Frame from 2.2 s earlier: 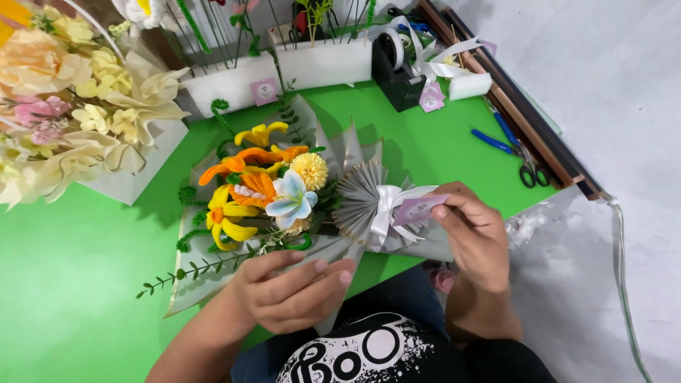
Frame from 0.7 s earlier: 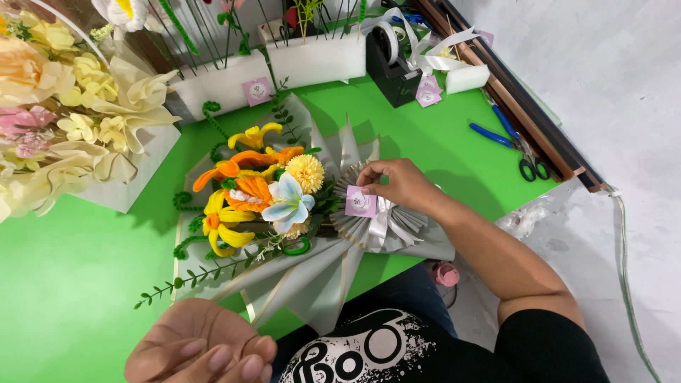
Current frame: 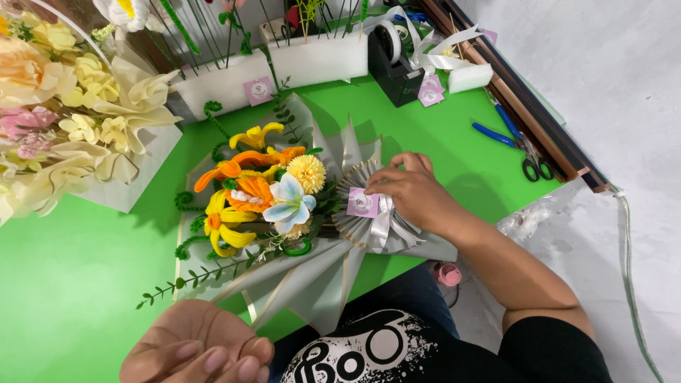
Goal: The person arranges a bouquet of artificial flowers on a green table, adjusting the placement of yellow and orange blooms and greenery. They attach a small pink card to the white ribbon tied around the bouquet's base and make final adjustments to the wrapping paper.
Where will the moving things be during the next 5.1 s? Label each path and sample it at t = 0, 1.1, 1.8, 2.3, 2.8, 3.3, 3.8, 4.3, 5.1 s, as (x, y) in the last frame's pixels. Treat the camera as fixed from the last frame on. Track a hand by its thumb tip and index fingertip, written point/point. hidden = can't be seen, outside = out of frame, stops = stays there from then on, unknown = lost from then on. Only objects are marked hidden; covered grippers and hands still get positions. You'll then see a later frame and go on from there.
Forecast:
flower bouquet in gray wrapping paper: (304, 212) (304, 212) (304, 212) (304, 212) (304, 212) (304, 212) (304, 212) (302, 208) (298, 226)
left hand: (260, 358)/(256, 369) (189, 340)/(175, 358) (100, 330)/(67, 339) (143, 313)/(142, 289) (147, 301)/(141, 296) (136, 315)/(124, 301) (119, 351)/(107, 344) (306, 341)/(318, 326) (319, 331)/(323, 320)
right hand: (389, 192)/(364, 193) (482, 145)/(480, 136) (452, 161)/(472, 180) (467, 149)/(470, 174) (471, 146)/(472, 170) (469, 145)/(469, 169) (461, 153)/(450, 163) (406, 160)/(390, 177) (408, 223)/(407, 231)

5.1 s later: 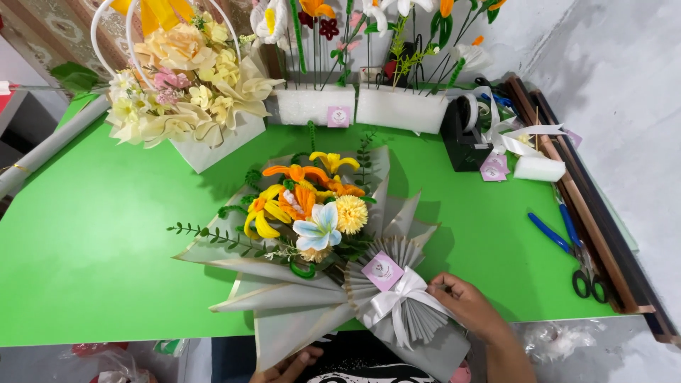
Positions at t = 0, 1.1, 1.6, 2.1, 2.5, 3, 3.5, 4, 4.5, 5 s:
flower bouquet in gray wrapping paper: (328, 246) (339, 238) (332, 232) (337, 228) (335, 230) (336, 225) (342, 228) (337, 225) (338, 229) (343, 233)
left hand: (307, 354)/(314, 346) (284, 320)/(292, 326) (315, 233)/(309, 211) (320, 237)/(314, 227) (314, 241)/(308, 237) (322, 247)/(317, 222) (323, 234)/(314, 230) (286, 200)/(289, 188) (298, 209)/(304, 200) (280, 191)/(279, 185)
right hand: (432, 288)/(428, 295) (450, 251)/(445, 254) (334, 230)/(333, 208) (353, 222)/(349, 214) (347, 228)/(337, 221) (369, 224)/(366, 203) (372, 224)/(364, 207) (406, 189)/(405, 176) (389, 210)/(385, 197) (461, 193)/(459, 198)

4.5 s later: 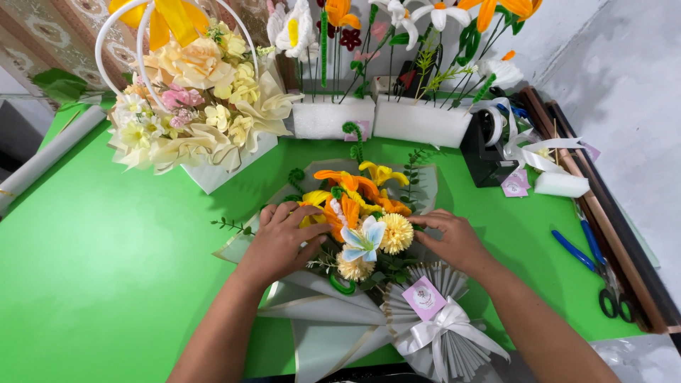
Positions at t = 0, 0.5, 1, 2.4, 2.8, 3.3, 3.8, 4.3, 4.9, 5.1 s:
left hand: (323, 237)/(328, 227) (302, 218)/(302, 211) (268, 204)/(265, 210) (287, 216)/(281, 221) (288, 219)/(282, 224) (288, 221)/(282, 225) (289, 222)/(283, 226) (288, 222)/(282, 224) (272, 205)/(274, 195) (274, 201)/(276, 192)
right hand: (415, 233)/(411, 219) (484, 212)/(482, 216) (514, 216)/(507, 236) (508, 209)/(505, 233) (508, 209)/(505, 232) (512, 210)/(508, 233) (512, 210)/(509, 233) (508, 212)/(505, 233) (501, 217)/(501, 238) (500, 217)/(501, 238)

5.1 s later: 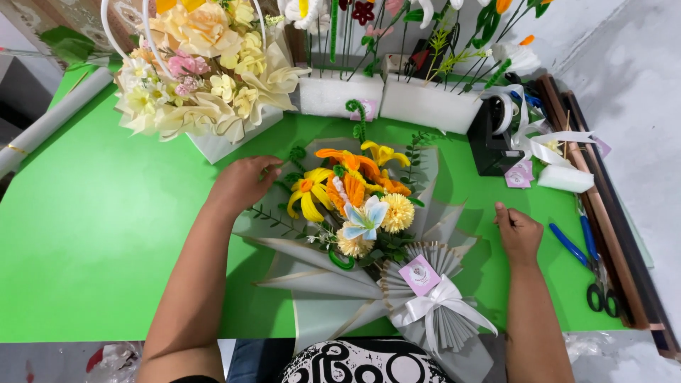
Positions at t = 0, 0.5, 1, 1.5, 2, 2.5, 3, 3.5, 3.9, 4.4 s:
left hand: (275, 172)/(278, 163) (299, 164)/(290, 150) (302, 165)/(304, 150) (311, 163)/(316, 141) (331, 162)/(338, 142) (335, 163)/(339, 149) (339, 155)/(337, 148) (331, 162)/(336, 135) (336, 161)/(343, 144) (328, 152)/(337, 145)
right hand: (498, 203)/(496, 224) (500, 201)/(496, 221) (499, 202)/(495, 217) (392, 135)/(396, 130) (350, 142)/(354, 137) (360, 135)/(358, 128) (361, 119)/(352, 105) (348, 122)/(350, 107) (348, 126)/(348, 110) (351, 115)/(348, 114)

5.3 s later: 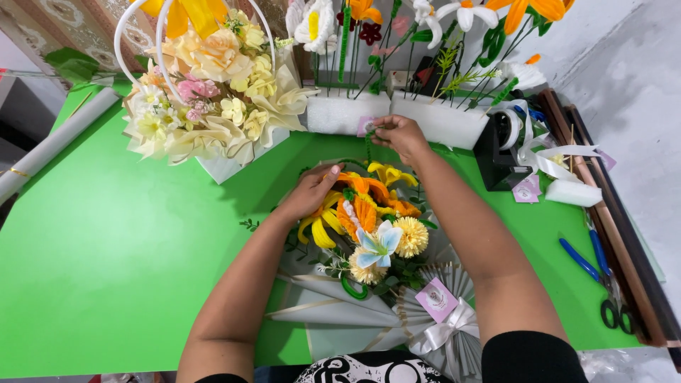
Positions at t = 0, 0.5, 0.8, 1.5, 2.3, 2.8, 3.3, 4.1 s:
left hand: (337, 163)/(344, 167) (340, 168)/(347, 164) (339, 169)/(346, 158) (292, 189)/(293, 152) (281, 213)/(276, 205) (280, 224)/(269, 231) (276, 217)/(277, 214) (273, 212)/(276, 204)
right hand: (376, 132)/(374, 123) (372, 134)/(374, 128) (378, 127)/(380, 121) (484, 187)/(484, 179) (546, 233)/(547, 230) (538, 234)/(539, 231) (530, 235)/(532, 233) (523, 235)/(525, 235)

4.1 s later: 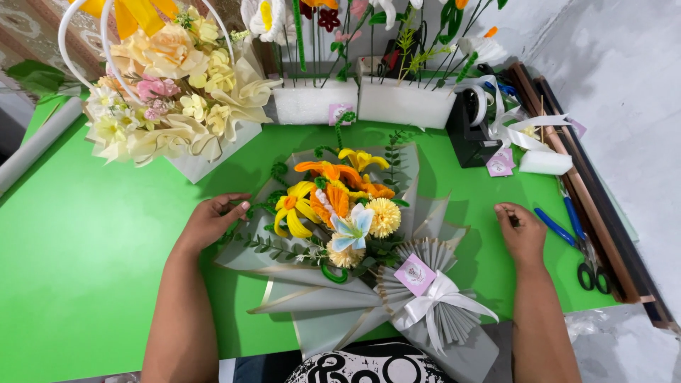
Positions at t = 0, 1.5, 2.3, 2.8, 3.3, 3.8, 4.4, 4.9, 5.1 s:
left hand: (247, 206)/(250, 197) (248, 209)/(250, 198) (249, 209)/(251, 199) (248, 209)/(250, 200) (247, 210)/(250, 200) (287, 205)/(285, 191) (310, 223)/(306, 193) (308, 221)/(305, 203) (309, 222)/(303, 211)
right hand: (498, 208)/(500, 208) (422, 132)/(422, 127) (418, 134)/(426, 128) (426, 135)/(428, 130) (415, 138)/(423, 120) (352, 191)/(358, 188) (342, 208)/(335, 189) (327, 192)/(322, 182) (323, 186)/(309, 182)

